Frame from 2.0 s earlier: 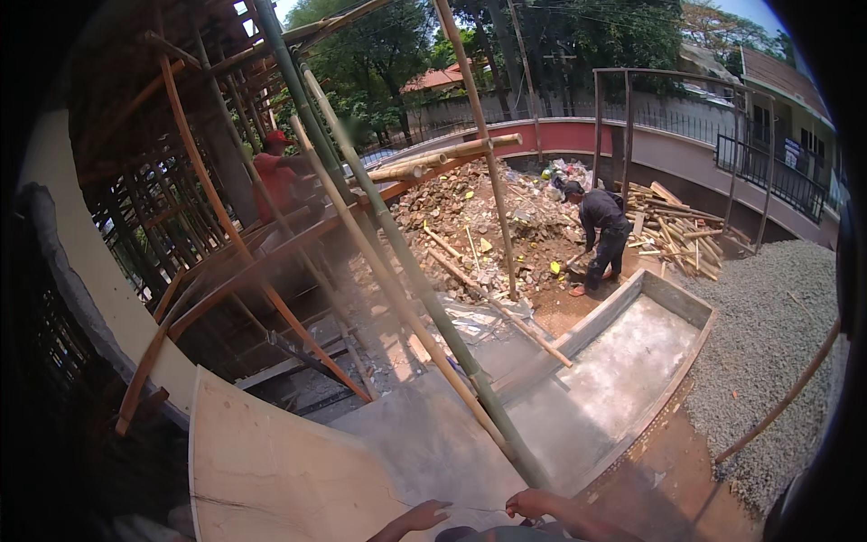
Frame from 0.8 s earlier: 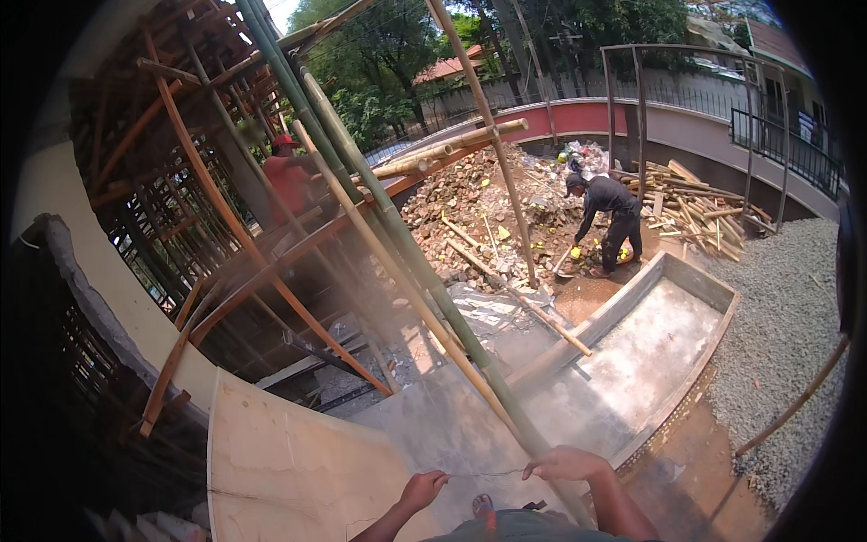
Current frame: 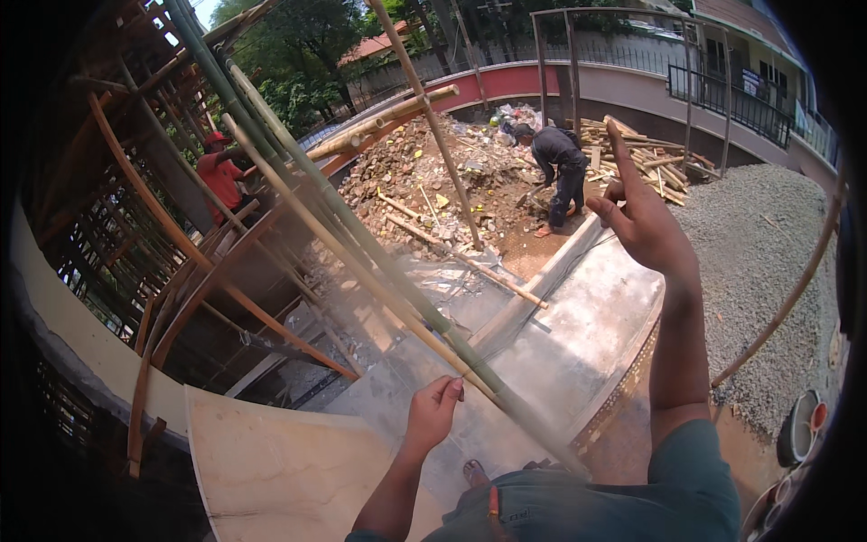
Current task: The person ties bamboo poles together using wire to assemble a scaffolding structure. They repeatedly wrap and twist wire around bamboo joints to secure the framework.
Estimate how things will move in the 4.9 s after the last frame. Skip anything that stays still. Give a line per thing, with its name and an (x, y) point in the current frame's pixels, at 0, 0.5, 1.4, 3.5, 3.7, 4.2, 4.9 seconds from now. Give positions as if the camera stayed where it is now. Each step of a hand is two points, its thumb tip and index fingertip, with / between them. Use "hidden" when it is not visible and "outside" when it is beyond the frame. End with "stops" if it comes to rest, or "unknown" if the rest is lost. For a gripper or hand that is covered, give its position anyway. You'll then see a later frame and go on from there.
thin metal tie wire: (522, 301) (495, 382) (489, 392) (439, 433) (457, 434) (434, 390) (436, 423)
left hand: (459, 380)/(462, 400) (435, 397)/(431, 410) (434, 415)/(428, 428) (421, 459)/(422, 456) (429, 467)/(426, 469) (401, 422)/(399, 423) (406, 463)/(408, 463)
right hand: (594, 213)/(613, 139) (560, 368)/(560, 365) (550, 373)/(550, 369) (468, 418)/(466, 420) (489, 409)/(490, 409) (474, 382)/(474, 384) (457, 407)/(454, 407)

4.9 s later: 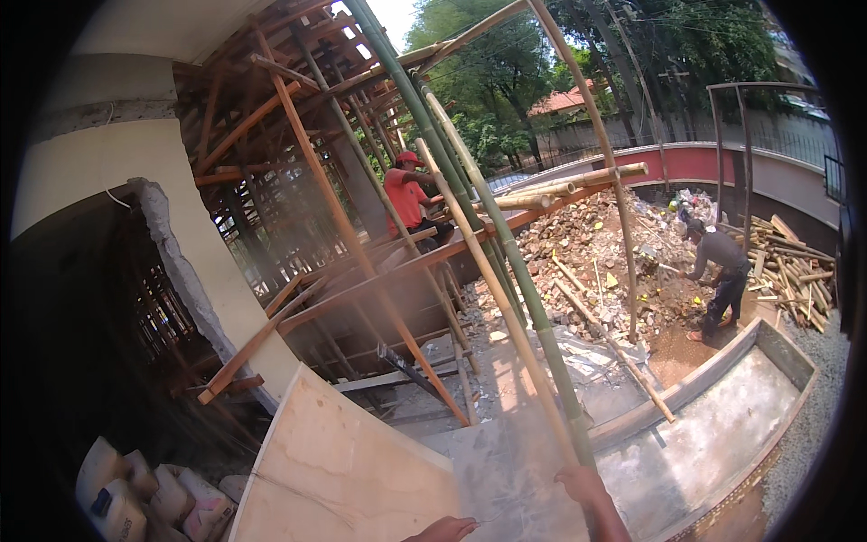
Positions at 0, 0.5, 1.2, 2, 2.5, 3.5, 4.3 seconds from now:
thin metal tie wire: (519, 501) (508, 507) (474, 427) (506, 369) (488, 374) (503, 360) (511, 358)
left hand: (469, 525)/(471, 525) (488, 504)/(492, 504) (464, 437)/(469, 444) (487, 369)/(487, 377) (488, 372)/(486, 378) (485, 363)/(483, 372) (496, 362)/(491, 371)
right hand: (547, 494)/(543, 493) (525, 493)/(527, 498) (480, 430)/(482, 435) (513, 367)/(517, 374) (488, 379)/(488, 385) (514, 350)/(515, 358) (520, 350)/(519, 361)

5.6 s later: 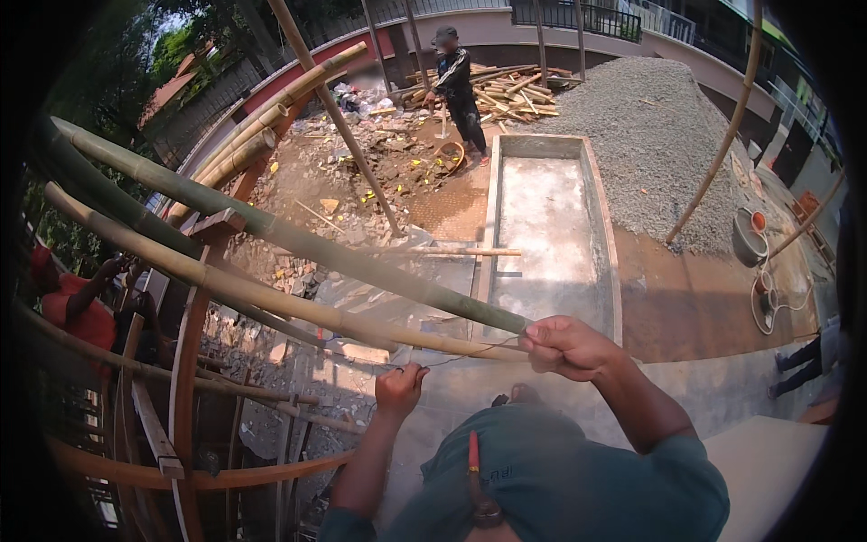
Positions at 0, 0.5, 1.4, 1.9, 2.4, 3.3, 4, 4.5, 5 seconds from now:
thin metal tie wire: (474, 352) (456, 363) (511, 373) (539, 372) (536, 371) (491, 401) (491, 398) (489, 400) (496, 397)
left hand: (428, 370)/(417, 373) (419, 381)/(414, 387) (500, 381)/(500, 393) (527, 380)/(529, 390) (525, 385)/(532, 393) (491, 398)/(493, 407) (478, 394)/(482, 412) (481, 393)/(483, 412) (492, 395)/(494, 412)
right hand: (532, 327)/(530, 351) (518, 327)/(500, 352) (522, 374)/(522, 373) (557, 369)/(555, 368) (549, 361)/(547, 361) (504, 405)/(501, 401) (503, 395)/(500, 395) (501, 399)/(504, 400) (509, 395)/(514, 399)

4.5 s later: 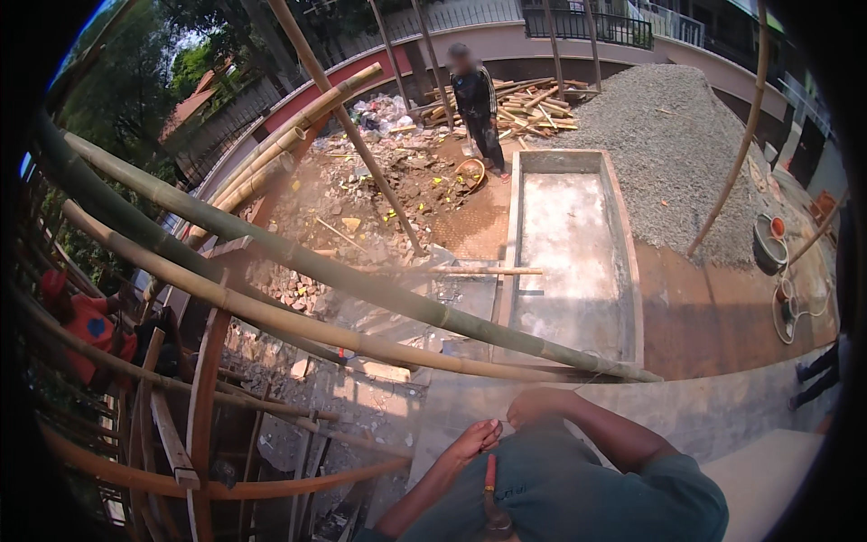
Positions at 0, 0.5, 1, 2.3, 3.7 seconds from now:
thin metal tie wire: (505, 424) (512, 422) (517, 421) (547, 415) (519, 418)
left hand: (497, 417)/(498, 436) (508, 419)/(509, 436) (509, 424)/(516, 435) (523, 413)/(525, 421) (508, 427)/(509, 437)
right hand: (517, 423)/(519, 424) (525, 419)/(530, 423) (534, 411)/(536, 415) (564, 422)/(564, 420) (539, 409)/(532, 412)

